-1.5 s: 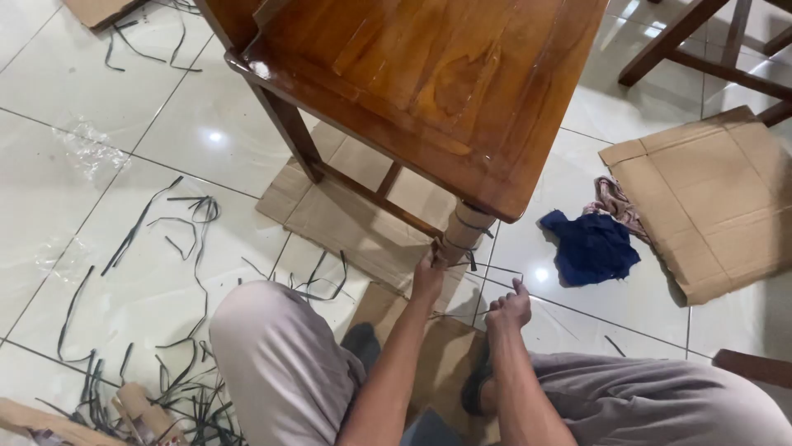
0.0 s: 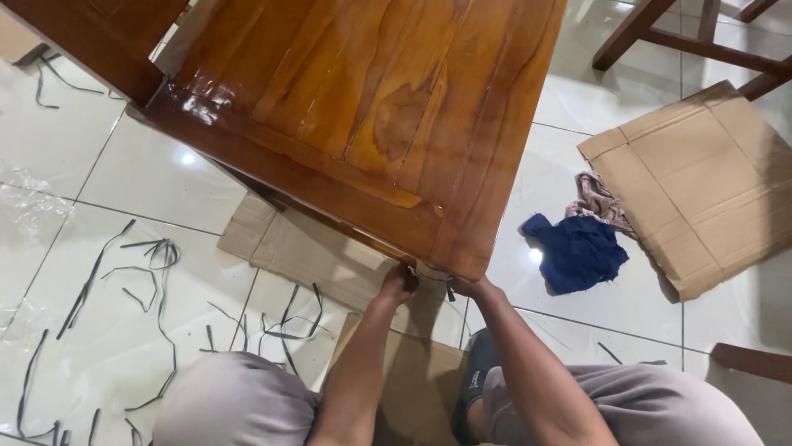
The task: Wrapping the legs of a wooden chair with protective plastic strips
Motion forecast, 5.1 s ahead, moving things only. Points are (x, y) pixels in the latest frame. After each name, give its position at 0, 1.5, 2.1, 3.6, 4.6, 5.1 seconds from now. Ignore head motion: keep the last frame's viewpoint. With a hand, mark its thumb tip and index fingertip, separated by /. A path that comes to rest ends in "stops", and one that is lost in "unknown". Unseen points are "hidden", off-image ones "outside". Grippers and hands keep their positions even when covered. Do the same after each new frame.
black plastic tie strip: (445, 284) (444, 287) (445, 289) (436, 267) stops
left hand: (410, 265)/(415, 274) (408, 270)/(415, 268) (405, 270)/(403, 269) (412, 262)/(413, 257) (407, 276)/(400, 278) (428, 276)/(429, 281)
right hand: (449, 267)/(447, 272) (448, 283)/(448, 283) (443, 283)/(443, 285) (461, 259)/(457, 261) (457, 256)/(455, 261) (448, 280)/(446, 286)

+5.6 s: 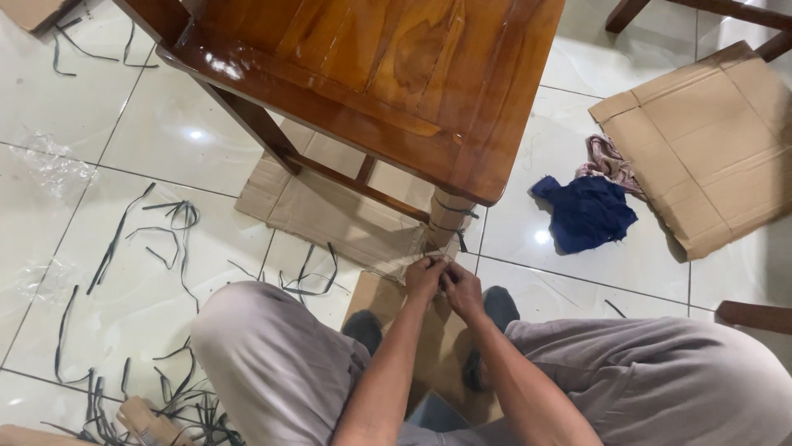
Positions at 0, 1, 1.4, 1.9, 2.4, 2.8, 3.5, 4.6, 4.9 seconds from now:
left hand: (447, 260)/(446, 265) (439, 264)/(440, 261) (439, 265)/(437, 266) (446, 270)/(441, 273) (449, 281)/(446, 279) (438, 265)/(436, 259) (434, 247)/(441, 248) (418, 253)/(422, 256) (421, 256)/(425, 260)
right hand: (440, 276)/(439, 275) (457, 257)/(454, 257) (453, 262)/(450, 259) (459, 252)/(460, 257) (455, 250)/(456, 255) (448, 256)/(445, 253) (451, 253)/(449, 260) (462, 246)/(463, 247) (468, 244)/(467, 245)

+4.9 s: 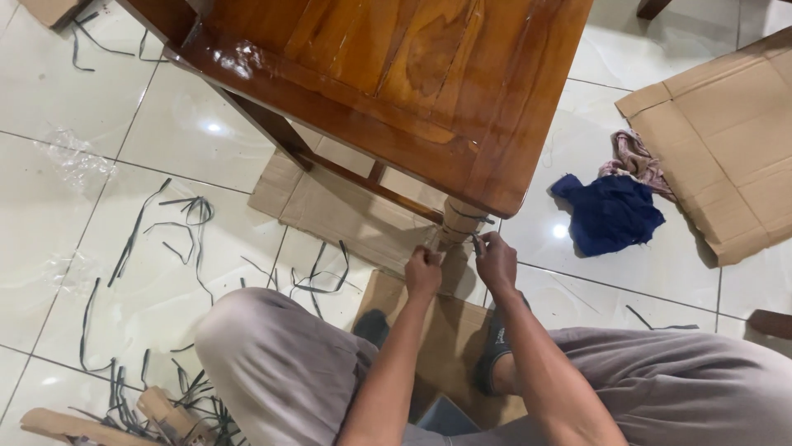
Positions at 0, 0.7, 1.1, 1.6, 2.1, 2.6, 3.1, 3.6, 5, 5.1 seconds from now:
left hand: (432, 253)/(436, 258) (432, 244)/(437, 249) (455, 256)/(457, 258) (447, 260)/(449, 262) (442, 247)/(448, 249) (453, 248)/(448, 251) (454, 244)/(444, 249) (455, 242)/(452, 250) (458, 252)/(457, 251) (458, 251)/(457, 250)
right hand: (480, 242)/(479, 243) (476, 245)/(473, 245) (477, 240)/(476, 242) (471, 246)/(470, 251) (457, 258)/(458, 255) (459, 254)/(460, 253) (458, 253)/(460, 256) (462, 250)/(468, 250) (462, 254)/(460, 258) (463, 255)/(460, 259)

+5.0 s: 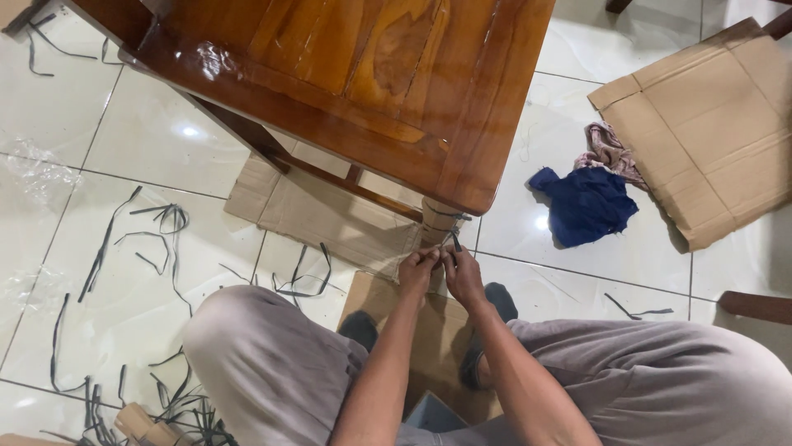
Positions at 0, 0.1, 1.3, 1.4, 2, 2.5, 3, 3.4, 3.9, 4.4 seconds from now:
left hand: (440, 251)/(439, 250) (440, 250)/(439, 249) (429, 241)/(429, 241) (441, 249)/(439, 248) (442, 242)/(440, 244) (444, 238)/(441, 246) (445, 239)/(441, 244) (429, 248)/(427, 251) (431, 252)/(433, 249) (414, 247)/(415, 248)
right hand: (444, 254)/(441, 257) (445, 254)/(442, 259) (467, 249)/(464, 248) (460, 254)/(457, 255) (450, 260)/(445, 260) (445, 266)/(442, 269) (446, 272)/(444, 276) (449, 268)/(449, 267) (447, 260)/(443, 262) (445, 245)/(446, 233)

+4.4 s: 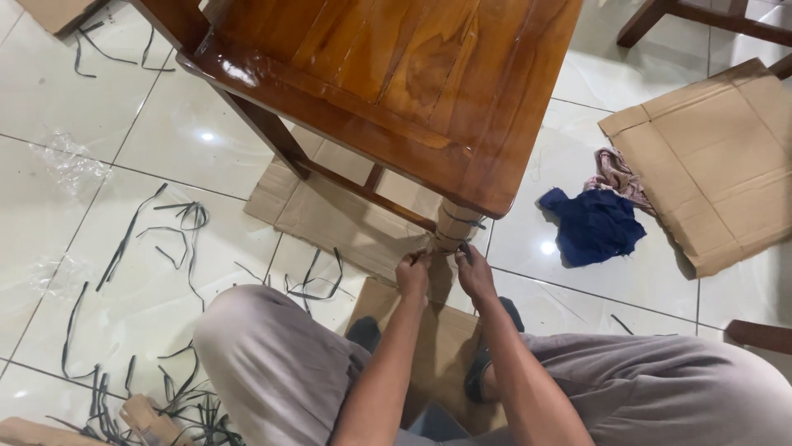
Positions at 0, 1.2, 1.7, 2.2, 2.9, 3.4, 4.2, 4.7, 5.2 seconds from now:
glossy wooden chair: (374, 74) (372, 83) (401, 64) (416, 51) (419, 61) (427, 77) stops
black plastic tie strip: (448, 245) (443, 259) (485, 224) (498, 211) (501, 216) (499, 225) stops
short black plastic strip: hidden hidden hidden hidden hidden hidden hidden (407, 276) (331, 262)
left hand: (426, 253)/(427, 254) (229, 115)/(205, 90) (259, 131)/(240, 119) (243, 129)/(262, 112) (241, 151)/(272, 122) (248, 161)/(284, 142) (333, 267)/(331, 262) (317, 267)/(319, 260) (332, 240)/(323, 229)
right hand: (457, 252)/(459, 242) (495, 205)/(536, 163) (573, 138)/(599, 92) (608, 117)/(623, 74) (617, 125)/(613, 78) (643, 159)/(623, 108) (480, 253)/(474, 252) (430, 259)/(425, 262) (338, 269)/(333, 252)

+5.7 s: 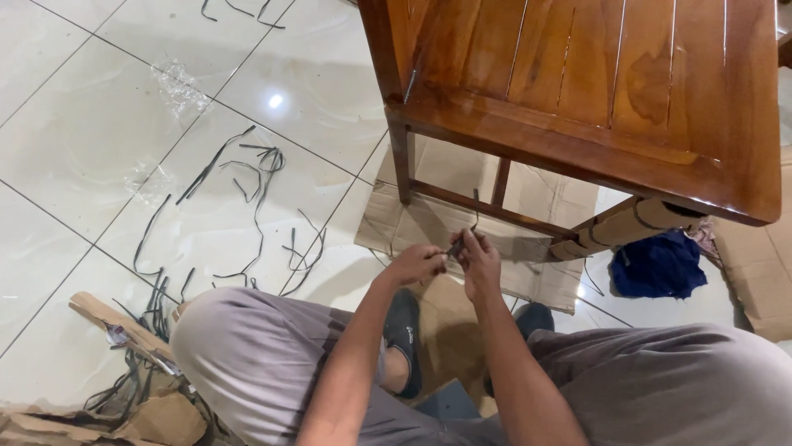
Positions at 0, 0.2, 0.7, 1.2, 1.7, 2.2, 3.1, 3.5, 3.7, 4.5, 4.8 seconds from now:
short black plastic strip: (460, 240) (472, 247) (507, 251) (454, 264) (395, 279) (353, 305) hidden hidden hidden hidden hidden
short folded cardboard piece: (232, 337) (232, 337) (232, 337) (232, 337) (232, 337) (232, 337) (232, 337) (232, 337) (98, 397) (228, 335) (228, 335)
left hand: (447, 260)/(446, 264) (435, 257)/(437, 269) (407, 252)/(404, 256) (384, 287)/(376, 272) (333, 270)/(311, 274) (318, 226)/(319, 221) (259, 304)/(262, 300) (191, 332)/(165, 331) (199, 342)/(194, 342) (187, 367)/(188, 370) (196, 355)/(200, 360)
right hand: (468, 233)/(467, 232) (497, 234)/(498, 234) (516, 248)/(516, 251) (453, 265)/(452, 268) (394, 267)/(392, 268) (378, 269)/(380, 262) (348, 343)/(345, 328) (353, 351)/(346, 337) (353, 354)/(345, 339) (358, 352)/(345, 341) (358, 350)/(345, 339)

